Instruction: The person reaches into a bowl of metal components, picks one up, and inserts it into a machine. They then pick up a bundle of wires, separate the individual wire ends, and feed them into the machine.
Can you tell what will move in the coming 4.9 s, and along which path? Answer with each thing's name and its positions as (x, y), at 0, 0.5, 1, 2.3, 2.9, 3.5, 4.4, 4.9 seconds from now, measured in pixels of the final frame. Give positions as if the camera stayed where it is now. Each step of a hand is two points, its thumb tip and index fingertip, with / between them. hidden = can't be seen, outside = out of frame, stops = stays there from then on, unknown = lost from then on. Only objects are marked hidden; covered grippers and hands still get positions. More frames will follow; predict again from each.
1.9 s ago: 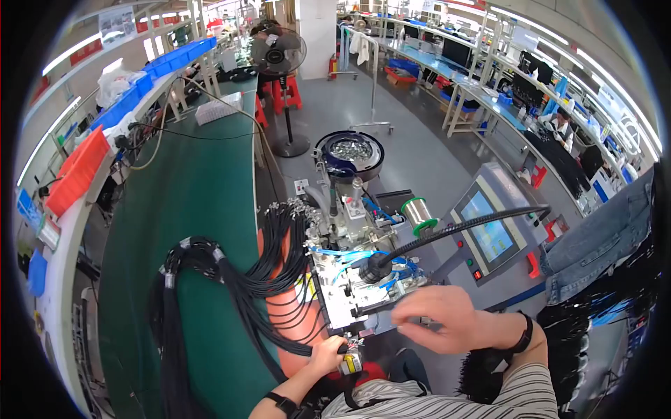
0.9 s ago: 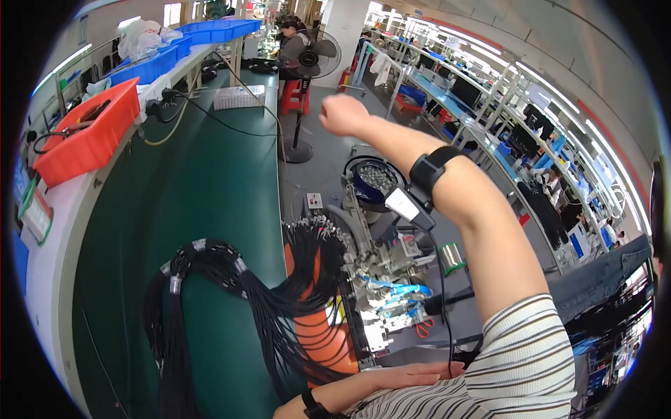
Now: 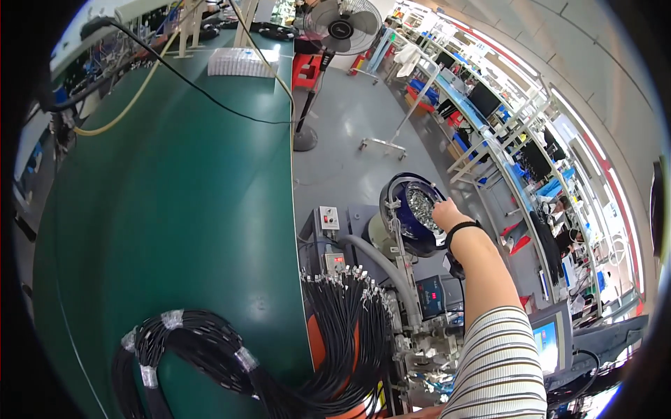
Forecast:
bundle of black cables: (275, 396) (275, 396) (275, 396) (275, 396) (275, 396) outside (258, 413) (266, 417)
right hand: (439, 222)/(438, 219) (435, 216)/(436, 214) (439, 214)/(440, 210) (558, 409)/(560, 409) outside outside outside outside

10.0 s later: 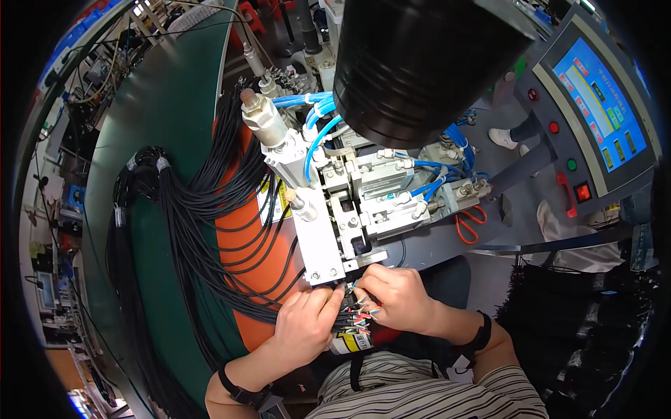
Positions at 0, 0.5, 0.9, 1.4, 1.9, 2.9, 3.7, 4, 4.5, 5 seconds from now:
left hand: (332, 318)/(343, 288) (327, 323)/(340, 288) (330, 321)/(345, 289) (332, 321)/(348, 291) (327, 311)/(343, 284) (304, 315)/(314, 295) (332, 304)/(329, 296) (334, 315)/(336, 300) (341, 312)/(338, 293) (347, 314)/(342, 297)
right hand: (358, 292)/(363, 288) (359, 290)/(363, 287) (359, 288)/(361, 285) (359, 292)/(361, 287) (352, 284)/(355, 282) (348, 280)/(350, 275) (346, 289)/(336, 275) (350, 303)/(337, 297) (350, 297)/(342, 281) (356, 290)/(343, 281)

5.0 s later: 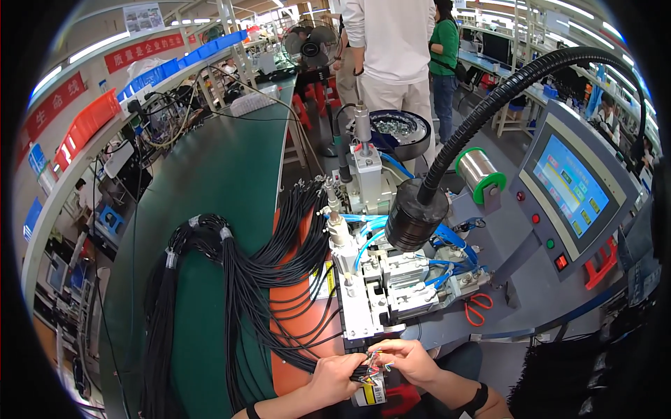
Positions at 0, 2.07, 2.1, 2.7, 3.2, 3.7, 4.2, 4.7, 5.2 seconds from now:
bundle of black cables: (248, 302) (254, 312) (255, 312) (252, 312) (253, 307) (248, 307) (257, 310) stops
left hand: (368, 375)/(366, 360) (350, 383)/(367, 353) (350, 383)/(367, 353) (350, 386)/(372, 356) (353, 376)/(371, 352) (333, 375)/(343, 356) (353, 379)/(361, 357) (360, 375)/(369, 354) (364, 374)/(368, 356)
right hand: (378, 356)/(368, 349) (382, 356)/(385, 355) (382, 356)/(385, 355) (381, 356)/(383, 354) (378, 354)/(382, 352) (374, 364)/(372, 355) (373, 359)/(368, 349) stops

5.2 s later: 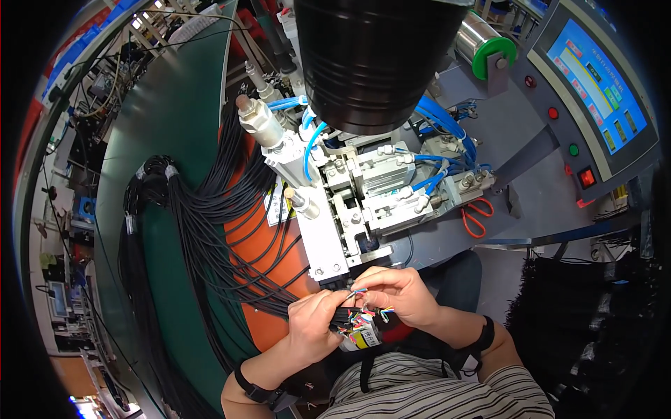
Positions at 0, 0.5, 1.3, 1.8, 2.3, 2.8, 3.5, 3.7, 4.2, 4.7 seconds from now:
bundle of black cables: (208, 260) (207, 261) (208, 263) (209, 262) (196, 256) (193, 254) (200, 255) (201, 255) (204, 251) (208, 255)
left hand: (349, 313)/(349, 293) (351, 315)/(351, 300) (341, 316)/(353, 287) (346, 312)/(355, 285) (337, 310)/(353, 286) (308, 315)/(317, 299) (329, 308)/(330, 301) (332, 315)/(342, 295) (344, 310)/(345, 294) (353, 311)/(351, 291)

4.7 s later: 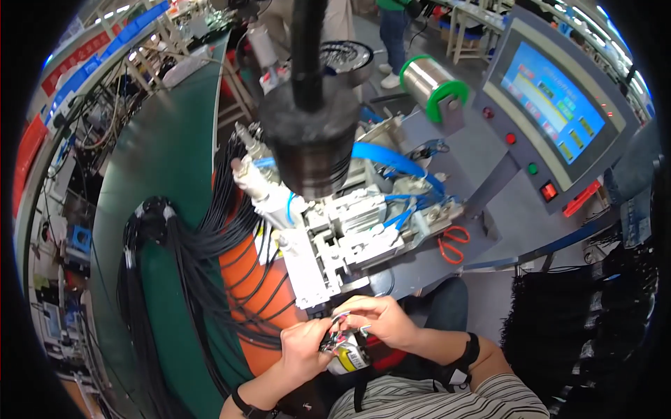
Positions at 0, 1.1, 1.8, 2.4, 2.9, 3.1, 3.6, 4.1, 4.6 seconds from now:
left hand: (338, 340)/(334, 322) (332, 349)/(336, 328) (325, 348)/(334, 318) (322, 344)/(331, 318) (294, 331)/(299, 319) (318, 344)/(325, 331) (329, 345)/(334, 330) (335, 337)/(332, 321) (336, 342)/(334, 331)
right hand: (345, 324)/(333, 313) (351, 319)/(355, 316) (347, 319)/(351, 316) (346, 311)/(346, 308) (350, 320)/(340, 316) (338, 327)/(326, 319) (336, 326)/(326, 323) (343, 317)/(331, 307) (339, 317)/(330, 315)

